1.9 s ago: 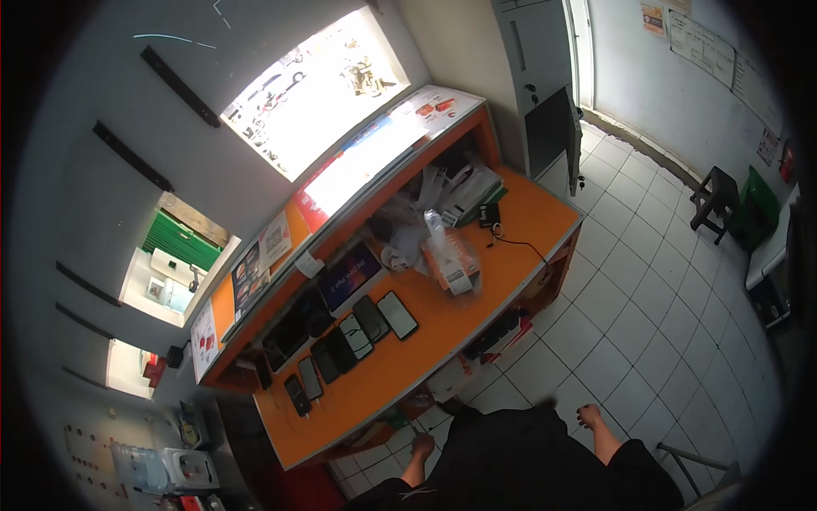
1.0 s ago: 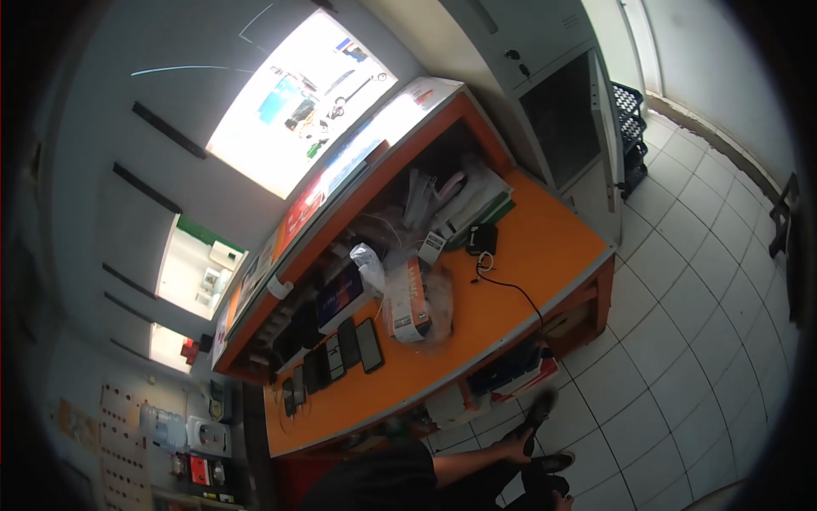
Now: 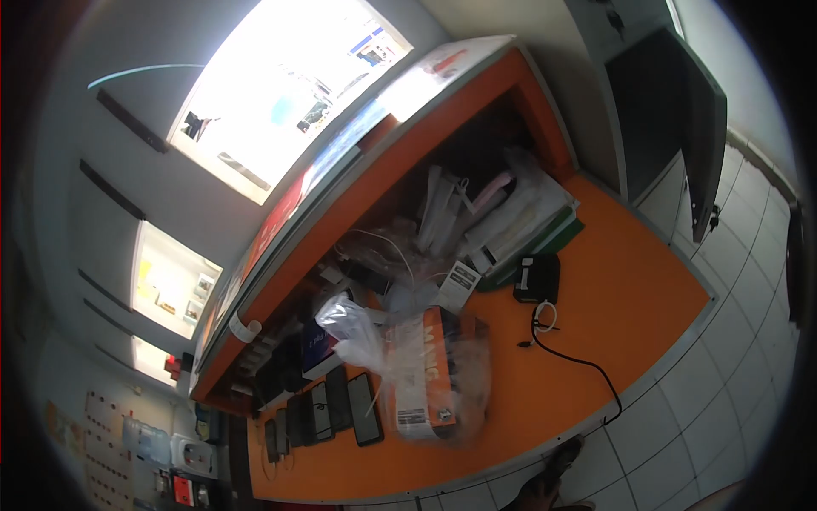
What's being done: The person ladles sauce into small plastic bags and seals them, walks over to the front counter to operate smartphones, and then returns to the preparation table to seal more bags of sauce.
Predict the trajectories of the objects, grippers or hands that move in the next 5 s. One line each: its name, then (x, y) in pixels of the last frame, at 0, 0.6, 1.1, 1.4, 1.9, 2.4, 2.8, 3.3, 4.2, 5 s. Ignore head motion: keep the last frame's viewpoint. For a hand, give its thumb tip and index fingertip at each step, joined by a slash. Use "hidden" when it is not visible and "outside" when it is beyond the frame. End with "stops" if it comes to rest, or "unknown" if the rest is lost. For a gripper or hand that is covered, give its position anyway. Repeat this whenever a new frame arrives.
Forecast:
left hand: (545, 506)/(563, 471) (529, 451)/(534, 417) (534, 437)/(532, 406) (532, 429)/(528, 399) (527, 407)/(520, 378) (525, 390)/(516, 361) (714, 395)/(719, 364) unknown
right hand: outside/(611, 505) (602, 430)/(636, 412) (611, 413)/(638, 398) (611, 406)/(635, 392) (616, 394)/(635, 384) (642, 414)/(655, 410) outside unknown

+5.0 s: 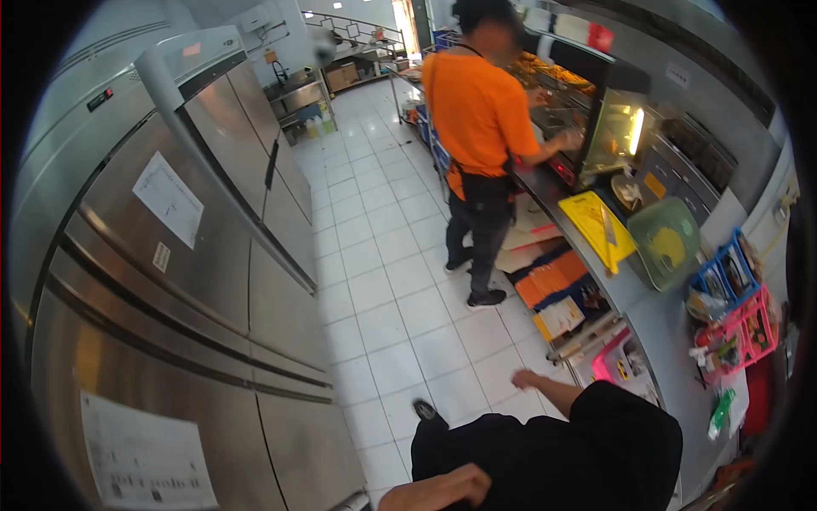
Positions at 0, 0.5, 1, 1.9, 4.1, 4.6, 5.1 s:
small clear plastic bag: hidden hidden hidden hidden hidden (367, 57) (334, 71)
left hand: outside (270, 236)/(294, 234) (282, 129)/(294, 130) (315, 65)/(320, 66) unknown
right hand: (512, 387)/(516, 388) (463, 361)/(466, 366) (363, 176)/(365, 180) (387, 172)/(389, 176) unknown

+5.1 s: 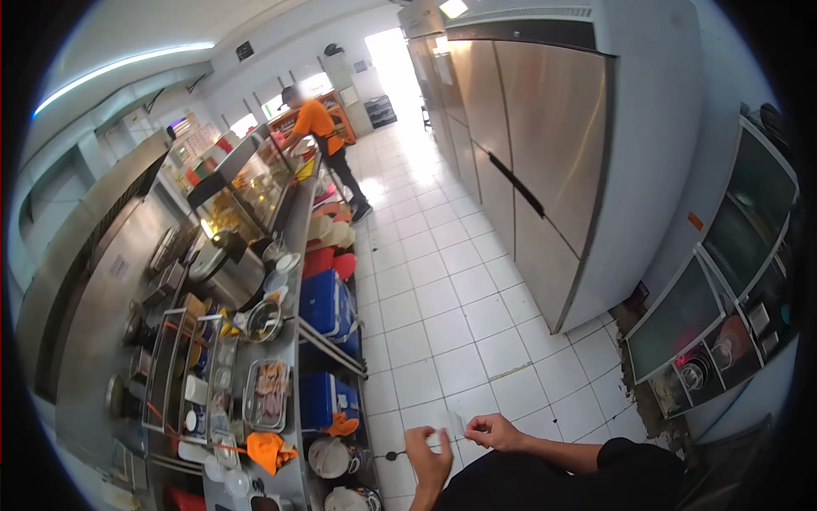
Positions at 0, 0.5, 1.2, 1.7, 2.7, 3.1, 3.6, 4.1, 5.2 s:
black long-handled ladle: (260, 493) (260, 493) (260, 493) (260, 493) (260, 493) (260, 493) (260, 493) (267, 506) (219, 488)
small clear plastic bag: (457, 428) (495, 439) outside outside outside outside outside outside outside
left hand: (444, 433)/(433, 433) (492, 434)/(493, 436) outside outside outside outside outside outside outside
right hand: (465, 437)/(465, 439) (496, 439)/(498, 438) (362, 509)/(376, 510) outside outside outside outside (246, 484)/(251, 489) (209, 462)/(211, 468)

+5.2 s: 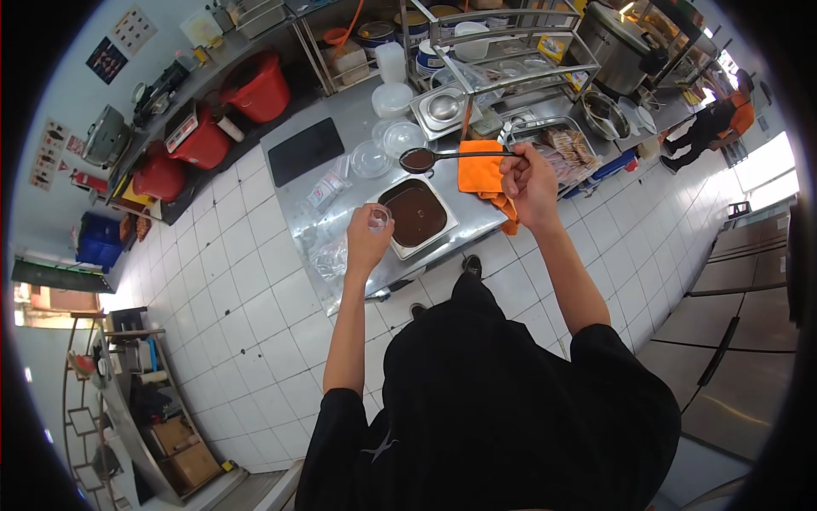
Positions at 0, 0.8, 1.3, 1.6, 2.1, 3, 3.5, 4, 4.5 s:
black long-handled ladle: (454, 156) (449, 151) (449, 155) (444, 159) (432, 163) (435, 162) (445, 165) (450, 192) (454, 219)
small clear plastic bag: (379, 218) (384, 199) (406, 190) (399, 190) (390, 191) (390, 182) (400, 189) (353, 236) (453, 300)
left hand: (392, 222)/(384, 210) (389, 204)/(382, 188) (425, 191)/(415, 178) (422, 185)/(411, 170) (414, 182)/(404, 169) (419, 171)/(408, 157) (427, 181)/(416, 166) (365, 233)/(349, 213) (457, 313)/(451, 232)
right hand: (527, 147)/(517, 151) (531, 139)/(519, 145) (536, 143)/(523, 149) (548, 148)/(525, 158) (549, 168)/(521, 177) (547, 187)/(521, 190) (541, 176)/(519, 181) (498, 187)/(482, 193) (479, 247)/(489, 224)

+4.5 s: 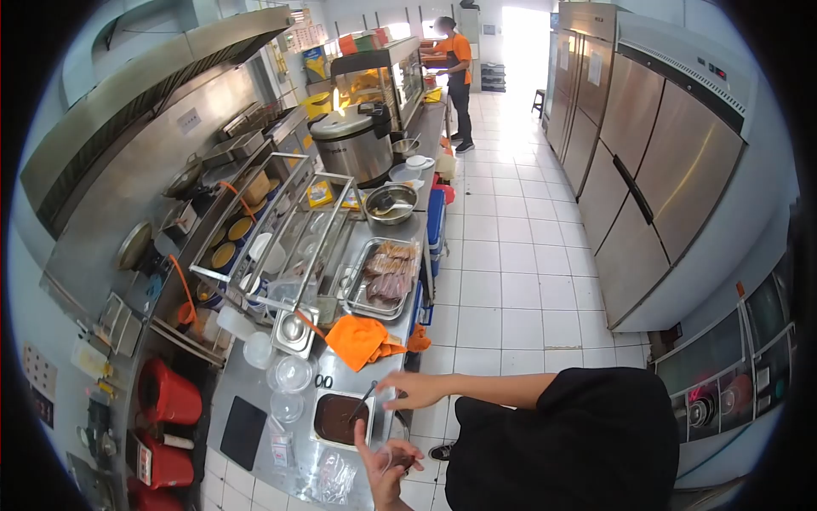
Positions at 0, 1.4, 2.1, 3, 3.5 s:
black long-handled ladle: (361, 404) (389, 399) stops
small clear plastic bag: (397, 459) (648, 292) (630, 298) (632, 318) (633, 316)
left hand: (401, 466)/(357, 423) (646, 307)/(645, 292) (623, 298)/(622, 296) (627, 321)/(626, 319) (628, 318)/(629, 314)
right hand: (388, 407)/(381, 386) (656, 283)/(657, 281) (635, 294)/(633, 293) (636, 311)/(634, 311) (636, 312)/(635, 311)

